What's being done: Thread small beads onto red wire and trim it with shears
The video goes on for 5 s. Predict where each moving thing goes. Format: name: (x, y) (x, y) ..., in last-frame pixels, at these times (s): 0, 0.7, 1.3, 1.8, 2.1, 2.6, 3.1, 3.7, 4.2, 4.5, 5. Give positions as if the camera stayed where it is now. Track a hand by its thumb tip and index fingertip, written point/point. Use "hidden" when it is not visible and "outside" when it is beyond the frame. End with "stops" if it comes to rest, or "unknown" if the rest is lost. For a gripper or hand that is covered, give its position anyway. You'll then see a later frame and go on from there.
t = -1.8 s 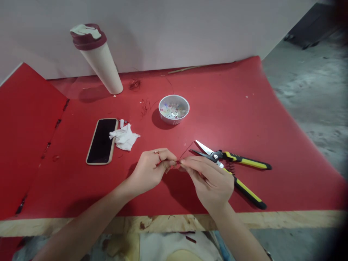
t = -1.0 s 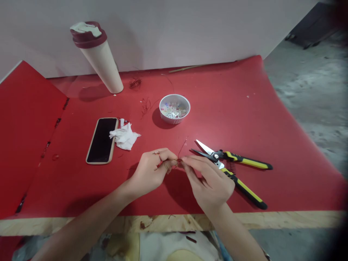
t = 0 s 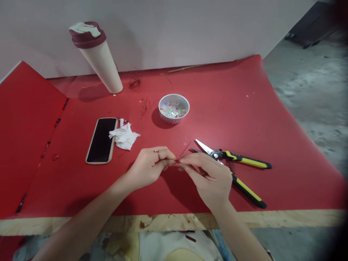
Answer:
thin red wire with beads: (177, 161) (176, 159) (177, 158) (176, 158) (177, 158) (177, 158) (174, 155) (176, 154) (176, 156) (176, 160) (178, 162)
left hand: (170, 160)/(174, 169) (170, 158)/(173, 166) (170, 158)/(172, 167) (168, 158)/(171, 165) (169, 159)/(172, 167) (169, 159)/(172, 167) (175, 153)/(172, 162) (173, 153)/(170, 161) (174, 155)/(172, 164) (177, 159)/(172, 166) (177, 160)/(175, 169)
right hand: (184, 161)/(180, 165) (185, 159)/(178, 162) (184, 158)/(180, 163) (182, 158)/(179, 161) (184, 158)/(180, 163) (184, 157)/(179, 163) (177, 159)/(178, 154) (179, 155)/(180, 164) (179, 159)/(180, 167) (180, 161)/(180, 169) (182, 163)/(180, 163)

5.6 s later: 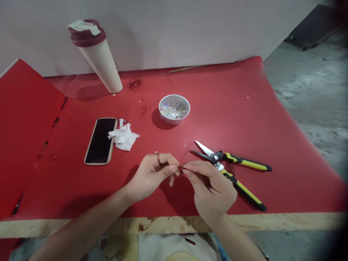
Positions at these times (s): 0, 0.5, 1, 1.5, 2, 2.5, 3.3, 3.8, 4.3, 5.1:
thin red wire with beads: (181, 167) (182, 171) (182, 170) (178, 164) (178, 157) (177, 158) (175, 157) (178, 160) (180, 161) (181, 159)
left hand: (179, 166)/(177, 176) (182, 166)/(177, 179) (181, 168)/(177, 180) (177, 160)/(173, 174) (176, 157)/(172, 170) (176, 157)/(174, 167) (173, 155)/(172, 164) (178, 162)/(174, 170) stops
right hand: (185, 169)/(183, 169) (186, 170)/(185, 172) (186, 169)/(188, 171) (183, 167)/(182, 165) (182, 157)/(178, 159) (179, 159)/(180, 159) (181, 160)/(181, 167) (183, 163)/(185, 171) (182, 156)/(184, 168) (184, 156)/(184, 168)

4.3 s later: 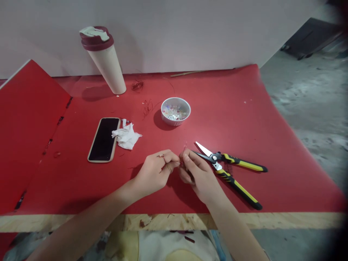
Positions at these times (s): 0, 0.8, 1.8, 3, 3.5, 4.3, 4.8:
right hand: (183, 155)/(184, 166) (185, 154)/(185, 166) (181, 158)/(183, 166) (184, 162)/(179, 159) (185, 160)/(181, 160) (185, 162)/(183, 162) (186, 163)/(183, 164)

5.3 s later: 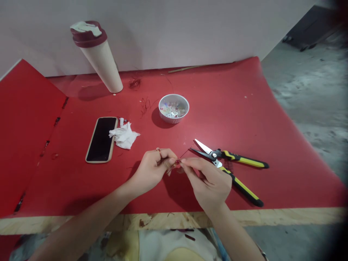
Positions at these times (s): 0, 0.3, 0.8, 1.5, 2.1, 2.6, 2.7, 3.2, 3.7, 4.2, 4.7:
thin red wire with beads: (178, 161) (178, 162) (176, 160) (177, 162) (178, 160) (178, 157) (177, 156) (174, 155) (177, 157) stops
right hand: (186, 162)/(181, 165) (185, 163)/(181, 166) (181, 161)/(179, 163) (185, 162)/(180, 167) (181, 160)/(184, 166) (184, 152)/(181, 165) (184, 152)/(180, 164) (179, 157)/(177, 165) stops

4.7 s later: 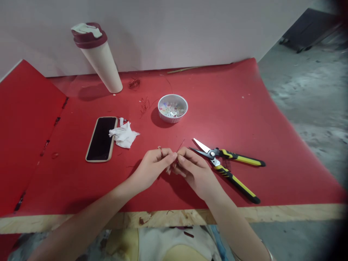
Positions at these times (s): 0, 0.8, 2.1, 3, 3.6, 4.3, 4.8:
left hand: (176, 153)/(171, 168) (170, 156)/(177, 160) (175, 157)/(176, 157) (180, 156)/(178, 159) (178, 156)/(178, 162) (163, 151)/(170, 163) (176, 152)/(175, 157)
right hand: (179, 155)/(181, 165) (178, 159)/(185, 167) (182, 151)/(186, 160) (185, 149)/(186, 158) (187, 150)/(187, 158) (174, 164)/(182, 173) (185, 153)/(188, 162)

